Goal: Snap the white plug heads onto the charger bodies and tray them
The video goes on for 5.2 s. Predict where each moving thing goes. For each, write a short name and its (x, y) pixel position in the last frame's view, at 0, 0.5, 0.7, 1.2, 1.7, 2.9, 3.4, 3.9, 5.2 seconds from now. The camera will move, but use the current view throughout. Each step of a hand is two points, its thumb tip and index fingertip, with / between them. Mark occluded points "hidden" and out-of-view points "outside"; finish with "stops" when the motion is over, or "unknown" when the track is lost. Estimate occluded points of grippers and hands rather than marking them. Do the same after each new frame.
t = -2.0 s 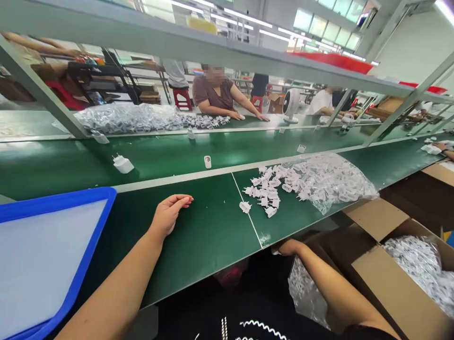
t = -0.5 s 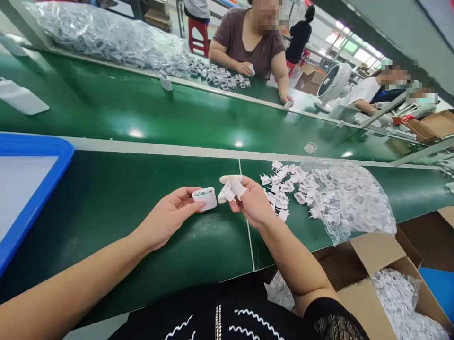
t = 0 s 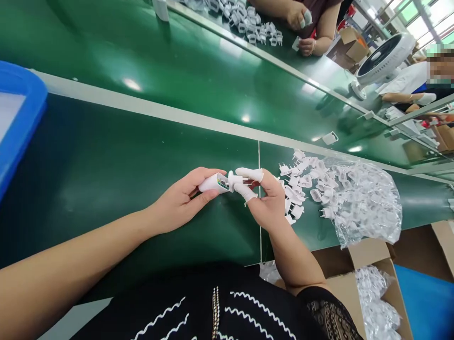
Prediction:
white charger body: (214, 183) (219, 185) (219, 188) (220, 188) (218, 190) (223, 159) (211, 83) (27, 48) (27, 48)
white two-pin plug head: (233, 180) (231, 186) (229, 188) (229, 191) (230, 192) (200, 139) (189, 73) (168, 65) (168, 65)
white charger body: (330, 138) (330, 138) (330, 138) (330, 138) (330, 138) (330, 138) (330, 138) (245, 113) (205, 183)
left hand: (225, 193)/(225, 176) (218, 191)/(228, 177) (220, 197)/(232, 182) (217, 195)/(230, 181) (216, 197)/(231, 182) (210, 156)/(198, 141) (203, 84)/(187, 77) (271, 119)/(262, 109) (228, 197)/(224, 184)
right hand: (236, 182)/(233, 174) (238, 187)/(234, 180) (235, 188)/(232, 182) (234, 189)/(226, 186) (237, 190)/(231, 187) (277, 180)/(274, 166) (271, 186)/(263, 175) (267, 184)/(263, 172) (241, 187)/(237, 177)

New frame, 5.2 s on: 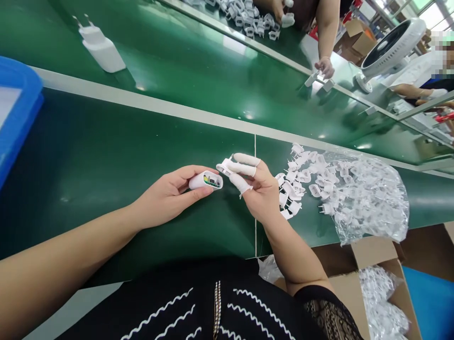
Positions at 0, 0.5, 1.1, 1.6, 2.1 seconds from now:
white charger body: (206, 180) (202, 185) (201, 189) (199, 194) (196, 198)
white two-pin plug head: (226, 168) (219, 181) (217, 187) (215, 192) (215, 197)
left hand: (217, 188)/(216, 176) (217, 192)/(219, 180) (211, 195)/(220, 183) (210, 199)/(217, 186) (207, 203)/(216, 195)
right hand: (229, 177)/(227, 168) (215, 187)/(225, 175) (214, 188)/(218, 187) (211, 193)/(218, 195) (201, 200)/(213, 194)

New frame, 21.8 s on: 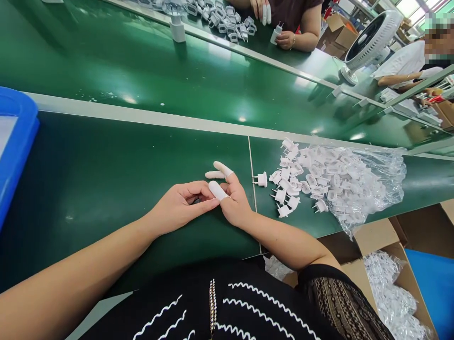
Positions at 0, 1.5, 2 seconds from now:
left hand: (224, 202)/(212, 206) (204, 182)/(201, 172) (205, 184)/(202, 180)
right hand: (205, 186)/(211, 163) (221, 168)/(204, 176) (207, 172)/(196, 188)

